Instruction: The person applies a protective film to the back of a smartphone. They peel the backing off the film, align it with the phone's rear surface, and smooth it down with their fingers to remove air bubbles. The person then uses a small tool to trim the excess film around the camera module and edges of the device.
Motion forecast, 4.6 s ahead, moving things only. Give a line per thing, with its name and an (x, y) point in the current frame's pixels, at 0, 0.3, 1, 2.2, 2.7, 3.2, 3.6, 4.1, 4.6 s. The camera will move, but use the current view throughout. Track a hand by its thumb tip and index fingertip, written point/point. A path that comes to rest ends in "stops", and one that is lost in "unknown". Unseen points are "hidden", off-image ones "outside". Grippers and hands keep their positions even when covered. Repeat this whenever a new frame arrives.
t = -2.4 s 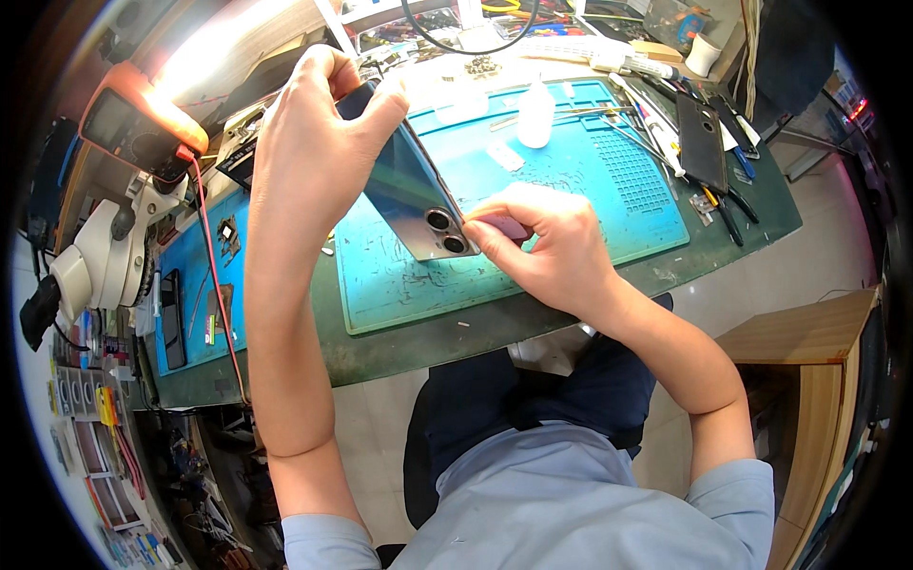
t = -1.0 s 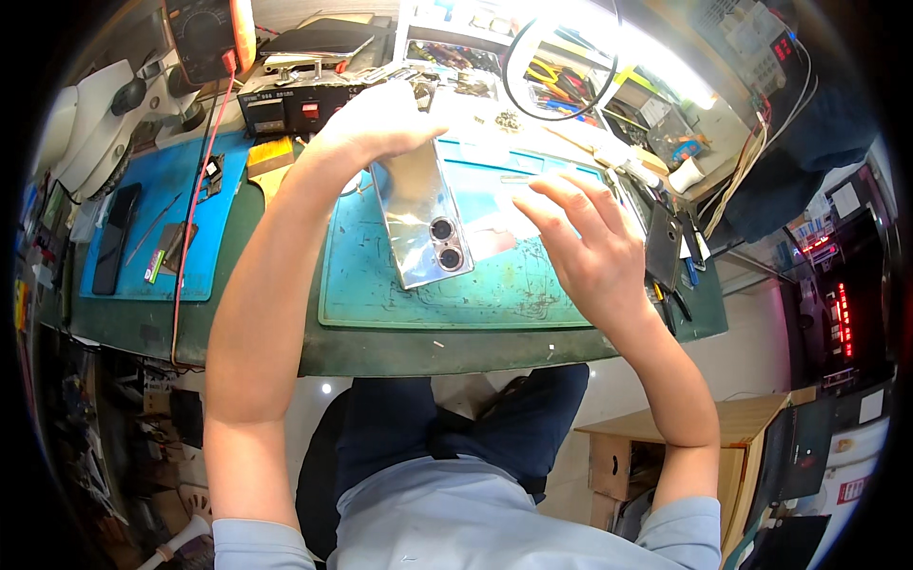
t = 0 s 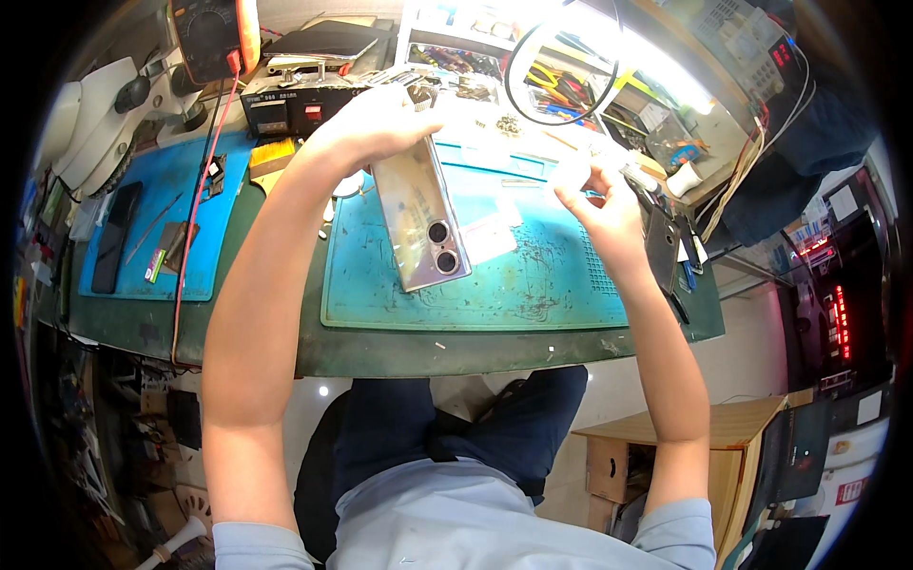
silver smartphone with two round camera rings: (419, 217) (425, 214) (497, 273) (477, 297) (473, 299) (474, 296) (472, 296) (477, 294) (484, 283)
thin pink plastic pry card: (488, 238) (492, 246) hidden (483, 341) (474, 333) (468, 332) (462, 329) stops
small white squeeze bottle: (571, 174) (540, 189) stops
left hand: (446, 125)/(407, 128) (445, 119)/(409, 114) (496, 260)/(497, 235) (480, 317)/(412, 315) (474, 326)/(411, 324) (466, 320)/(422, 319) (465, 315)/(423, 314) (462, 311)/(443, 306) (466, 294)/(457, 283)
right hand: (557, 189)/(570, 166) (551, 209)/(572, 173) (484, 320)/(489, 318) (479, 345)/(500, 327) (479, 338)/(493, 332) (473, 340)/(486, 334) (474, 342)/(482, 330) (472, 343)/(481, 334) (468, 334)/(479, 327)

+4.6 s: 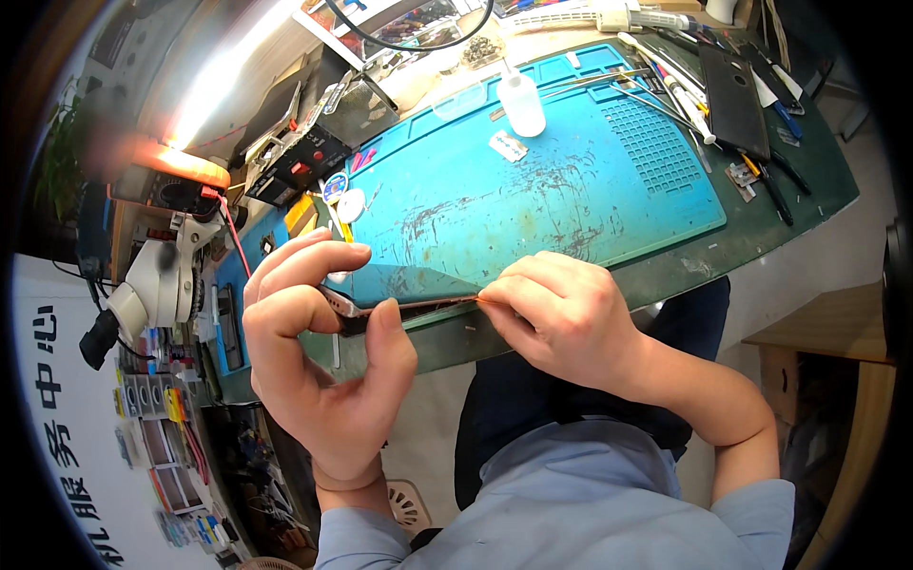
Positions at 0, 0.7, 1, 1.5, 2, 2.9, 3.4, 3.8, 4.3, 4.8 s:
silver smartphone with two round camera rings: (394, 289) (395, 301) (396, 298) (397, 298) (399, 297) (391, 289) (382, 230) (376, 238) (381, 225) (421, 199)
thin pink plastic pry card: (482, 301) (480, 304) (482, 309) (485, 310) (482, 316) (493, 299) (496, 255) (498, 250) (487, 243) (501, 174)
left hand: (390, 304)/(328, 320) (387, 323)/(324, 339) (386, 323)/(320, 345) (392, 323)/(317, 345) (400, 326)/(320, 349) (389, 287)/(338, 291) (359, 159)/(301, 149) (355, 161)/(288, 157) (337, 156)/(291, 156) (371, 129)/(338, 138)
right hand: (501, 305)/(501, 298) (497, 309)/(509, 307) (495, 314)/(504, 306) (500, 313)/(513, 310) (489, 318)/(502, 310) (502, 306)/(520, 306) (499, 251)/(498, 247) (494, 256)/(497, 245) (482, 254)/(490, 238) (529, 123)/(531, 62)

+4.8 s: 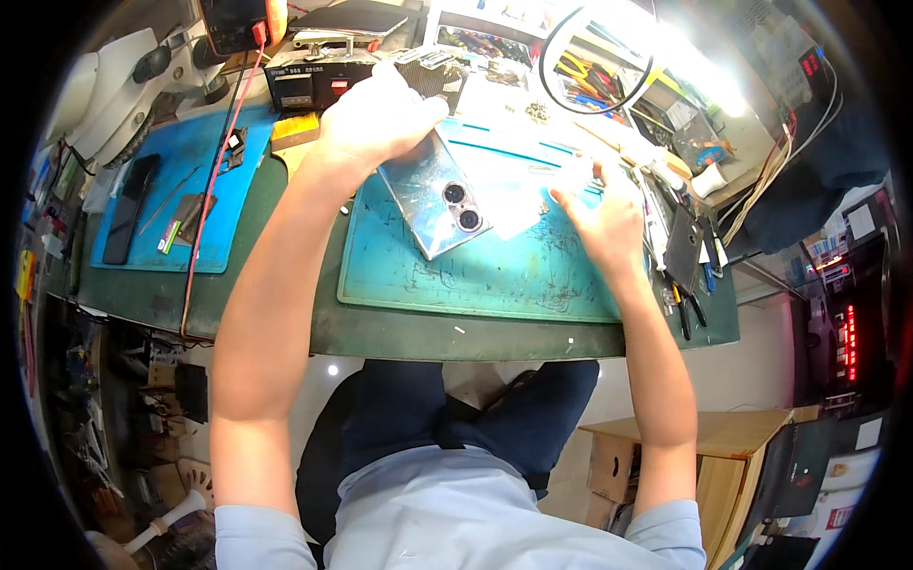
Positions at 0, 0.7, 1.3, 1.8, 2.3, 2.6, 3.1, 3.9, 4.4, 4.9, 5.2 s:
thin pink plastic pry card: (514, 214) (514, 220) (518, 226) (515, 229) (511, 240) (508, 242) (508, 243) (499, 240) (481, 255) (489, 249) (464, 261)
small white squeeze bottle: (573, 178) (550, 204) (591, 172) (567, 173) stops
left hand: (445, 108)/(394, 90) (444, 103)/(395, 94) (436, 101)/(392, 90) (433, 100)/(390, 89) (451, 116)/(405, 78) (443, 126)/(387, 82) (435, 121)/(373, 87) (421, 118)/(363, 97) (417, 119)/(362, 101) (424, 119)/(370, 97) (419, 119)/(363, 100)
right hand: (559, 192)/(588, 154) (575, 224)/(540, 187) (571, 190)/(594, 159) (546, 213)/(552, 195) (499, 250)/(499, 246) (496, 253)/(495, 247) (490, 247)/(489, 236) (483, 247)/(482, 246) (471, 245)/(471, 248) (474, 248)/(474, 251) (456, 252)/(457, 260)

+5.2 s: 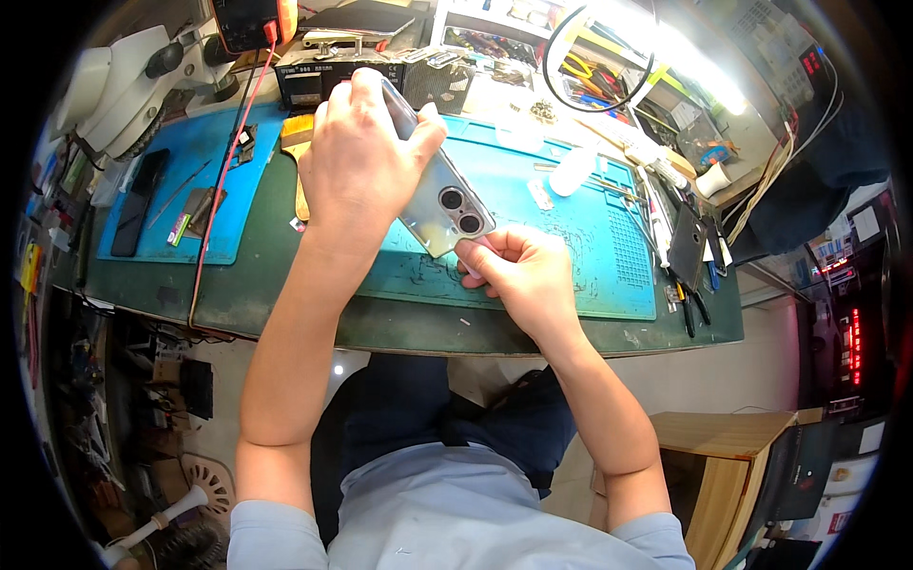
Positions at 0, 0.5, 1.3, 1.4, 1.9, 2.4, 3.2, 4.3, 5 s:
silver smartphone with two round camera rings: (438, 185) (436, 188) (464, 206) (473, 199) (458, 186) (443, 178) (446, 179) (456, 190) (467, 191)
thin pink plastic pry card: (472, 256) (458, 262) (570, 238) (570, 238) (570, 238) (570, 238) (570, 238) hidden hidden
left hand: (429, 117)/(375, 98) (429, 117)/(373, 93) (499, 266)/(467, 146) (488, 271)/(461, 122) (467, 255)/(470, 116) (413, 220)/(478, 139) (421, 237)/(462, 98) (446, 273)/(454, 175) (454, 274)/(466, 175)
right hand: (465, 247)/(466, 255) (453, 265)/(461, 266) (463, 299)/(464, 154) (459, 300)/(463, 154) (449, 279)/(455, 143) (437, 262)/(454, 137) (445, 266)/(463, 141) (464, 257)/(478, 133) (468, 255)/(485, 134)

